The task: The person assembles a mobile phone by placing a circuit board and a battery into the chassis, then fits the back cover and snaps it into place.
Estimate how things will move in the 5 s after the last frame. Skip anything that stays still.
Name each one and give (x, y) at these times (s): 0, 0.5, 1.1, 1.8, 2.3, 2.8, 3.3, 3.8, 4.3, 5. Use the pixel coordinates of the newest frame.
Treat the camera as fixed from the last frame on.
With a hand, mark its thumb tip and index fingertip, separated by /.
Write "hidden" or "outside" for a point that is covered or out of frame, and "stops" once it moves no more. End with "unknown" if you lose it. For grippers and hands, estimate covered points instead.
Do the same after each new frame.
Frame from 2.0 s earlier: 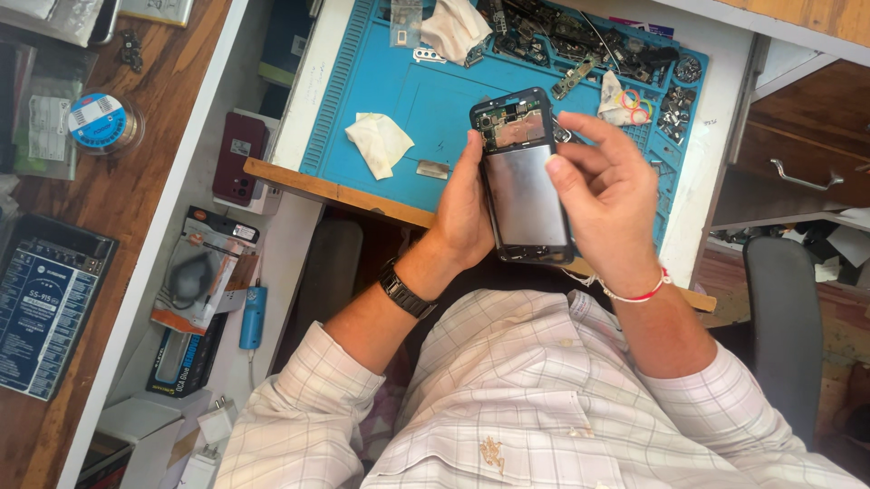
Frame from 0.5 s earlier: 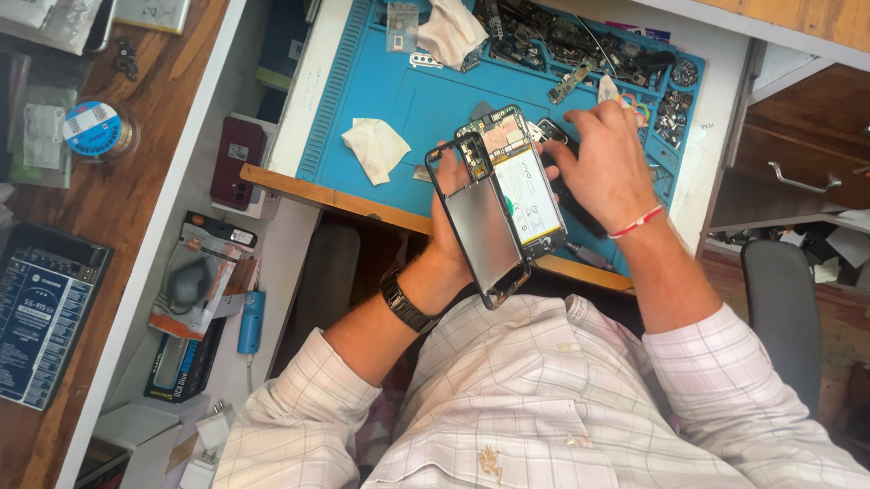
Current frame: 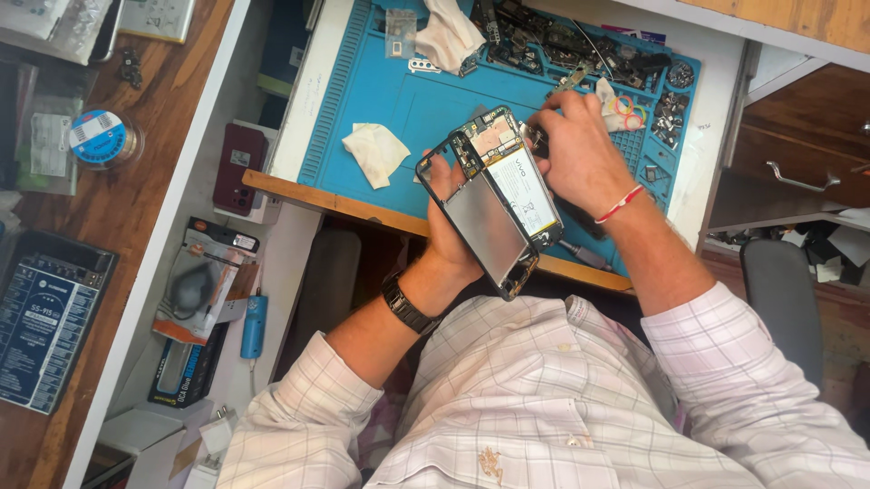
phone chassis with battery and screen: (517, 179) (513, 179) (514, 182) (529, 202) (522, 197) (524, 196) (525, 193) (528, 207) (524, 171) (495, 193)
phone back frame with silver panel: (476, 217) (472, 214) (472, 218) (481, 219) (478, 224) (488, 230) (489, 230) (488, 228) (473, 212) (519, 171)
black circuit board cover with film: (541, 139) (560, 122) (576, 79) (533, 124) (509, 146) (511, 146) (511, 147) (506, 145) (514, 138) (492, 131)
left hand: (426, 152)/(510, 134) (420, 149)/(508, 131) (424, 147)/(510, 131) (439, 147)/(527, 136) (436, 146)/(526, 144) (472, 147)/(533, 158) (478, 148)/(520, 149) (481, 146)/(524, 147) (469, 142)/(528, 145) (440, 145)/(501, 129)
right hand: (544, 159)/(534, 121) (589, 103)/(588, 107) (611, 99)/(601, 83) (551, 111)/(550, 89) (521, 134)/(515, 116) (517, 142)/(522, 125) (509, 133)/(535, 109) (511, 137)/(520, 131) (474, 269)/(486, 199) (560, 195)/(548, 162)

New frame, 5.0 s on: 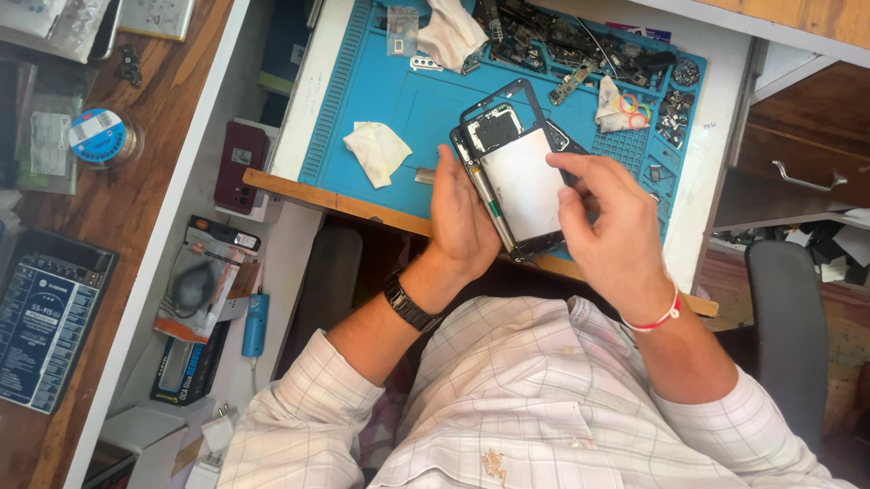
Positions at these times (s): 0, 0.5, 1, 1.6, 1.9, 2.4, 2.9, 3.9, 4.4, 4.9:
phone chassis with battery and screen: (498, 193) (501, 176) (500, 180) (504, 175) (517, 216) (519, 191) (528, 187) (533, 196) (528, 190) (531, 199)
phone back frame with silver panel: (522, 171) (502, 176) (500, 180) (504, 175) (517, 216) (519, 191) (528, 187) (533, 196) (528, 190) (531, 199)
black circuit board cover with film: (495, 130) (484, 133) (486, 133) (482, 128) (474, 185) (470, 178) (475, 179) (480, 191) stops
left hand: (442, 144)/(503, 129) (447, 148)/(498, 132) (456, 147)/(502, 133) (441, 140)/(486, 128) (483, 143)/(493, 157) (459, 130)/(472, 152) (465, 129)/(468, 166) (466, 145)/(471, 177) (457, 138)/(472, 164) (466, 138)/(475, 167)
right hand: (563, 195)/(552, 162) (497, 231)/(530, 162) (528, 214)/(531, 170) (564, 212)/(548, 212) (584, 225)/(570, 220) (573, 237)/(556, 236) (598, 222)/(572, 236) (611, 199)/(581, 201) (610, 206)/(575, 238) (619, 187)/(585, 210)

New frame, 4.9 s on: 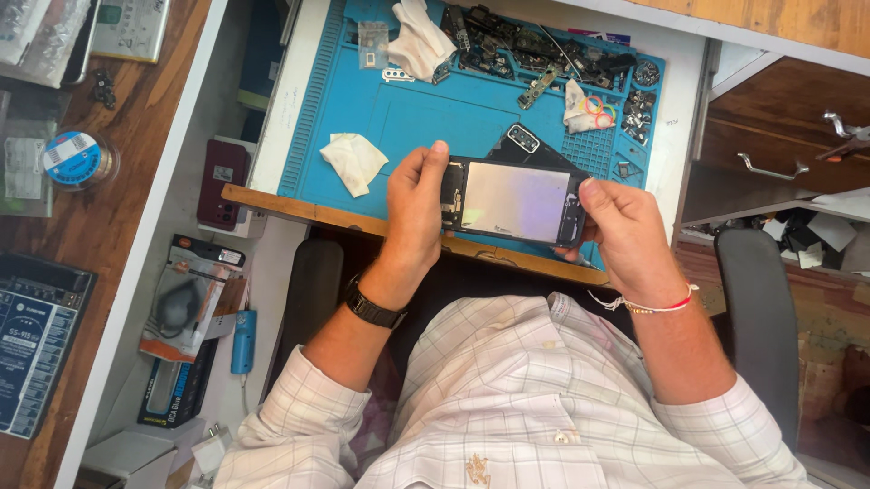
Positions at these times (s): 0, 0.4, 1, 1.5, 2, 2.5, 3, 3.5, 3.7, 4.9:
phone chassis with battery and screen: (506, 200) (519, 247) (527, 262) (537, 244) (530, 201) (525, 205) (526, 210) (534, 204) (533, 193) (494, 189)
phone back frame with silver panel: (506, 200) (519, 247) (527, 262) (537, 244) (532, 199) (526, 203) (528, 207) (534, 200) (533, 187) (494, 186)
black circuit board cover with film: (453, 193) (480, 217) (499, 217) (523, 191) (507, 159) hidden hidden hidden hidden hidden
left hand: (438, 143)/(450, 171) (489, 165)/(486, 193) (497, 175)/(509, 205) (489, 173)/(510, 205) (501, 183)/(496, 135) (518, 205)/(519, 179) (517, 207)/(511, 193) (506, 196)/(499, 180) (495, 183)/(487, 167) (482, 188)/(468, 153)
right hand: (590, 183)/(560, 207) (565, 215)/(543, 218) (534, 211)/(530, 236) (556, 195)/(536, 208) (533, 235)/(529, 190) (542, 223)/(540, 197) (536, 225)/(535, 199) (552, 223)/(561, 199) (580, 220)/(592, 184) (509, 201)/(510, 174)

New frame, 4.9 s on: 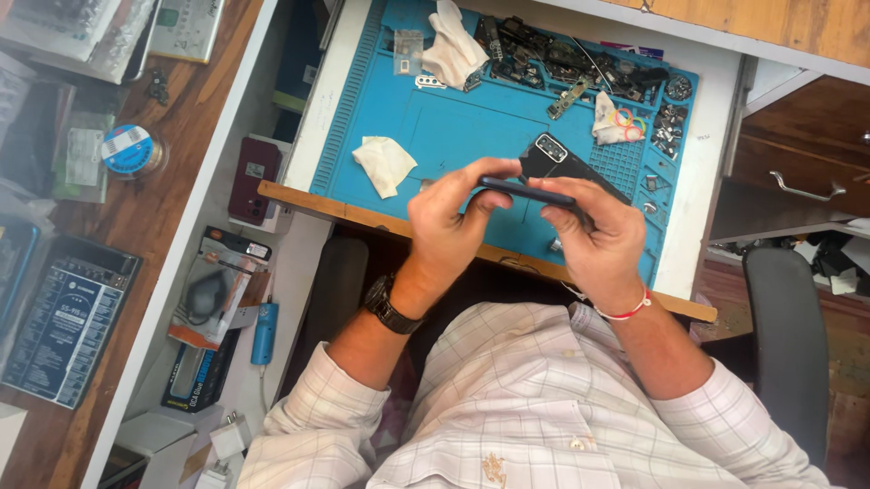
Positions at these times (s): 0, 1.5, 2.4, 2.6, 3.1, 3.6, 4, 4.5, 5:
phone chassis with battery and screen: (527, 193) (536, 202) (521, 187) (525, 189) (537, 200) (536, 203) (544, 195) (543, 208) (547, 210)
phone back frame with silver panel: (527, 190) (536, 201) (524, 181) (528, 182) (537, 198) (537, 200) (544, 188) (543, 201) (547, 203)
left hand: (515, 192)/(505, 157) (530, 206)/(530, 188) (505, 178)/(500, 138) (502, 173)/(499, 147) (535, 210)/(528, 180) (540, 205)/(534, 180) (530, 194)/(524, 169) (543, 204)/(539, 184) (556, 213)/(546, 182)
right hand: (541, 206)/(544, 179) (547, 213)/(549, 195) (542, 207)/(545, 184) (545, 209)/(550, 185) (542, 214)/(542, 174) (545, 209)/(546, 177) (567, 201)/(571, 170) (567, 212)/(559, 191) (565, 216)/(568, 191)

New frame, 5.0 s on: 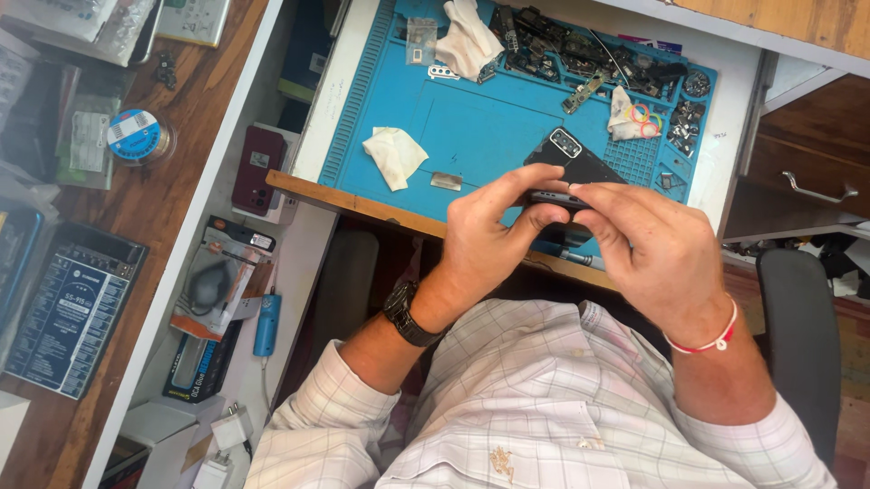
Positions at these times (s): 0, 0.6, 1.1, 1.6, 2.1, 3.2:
phone chassis with battery and screen: (557, 205) (599, 166) (523, 173) (513, 188) (531, 208) (509, 184)
phone back frame with silver panel: (557, 198) (599, 145) (523, 173) (516, 188) (533, 208) (510, 184)
black circuit board cover with film: hidden hidden hidden (508, 125) (563, 153) hidden
left hand: (566, 208)/(556, 177) (537, 186)/(518, 139) (489, 147)/(491, 115) (498, 177)/(505, 98) (500, 194)/(578, 201) (518, 180)/(506, 134)
right hand: (576, 212)/(580, 187) (680, 174)/(684, 165) (561, 248)/(579, 230) (539, 270)/(551, 256) (537, 259)/(568, 205) (593, 256)/(604, 249)

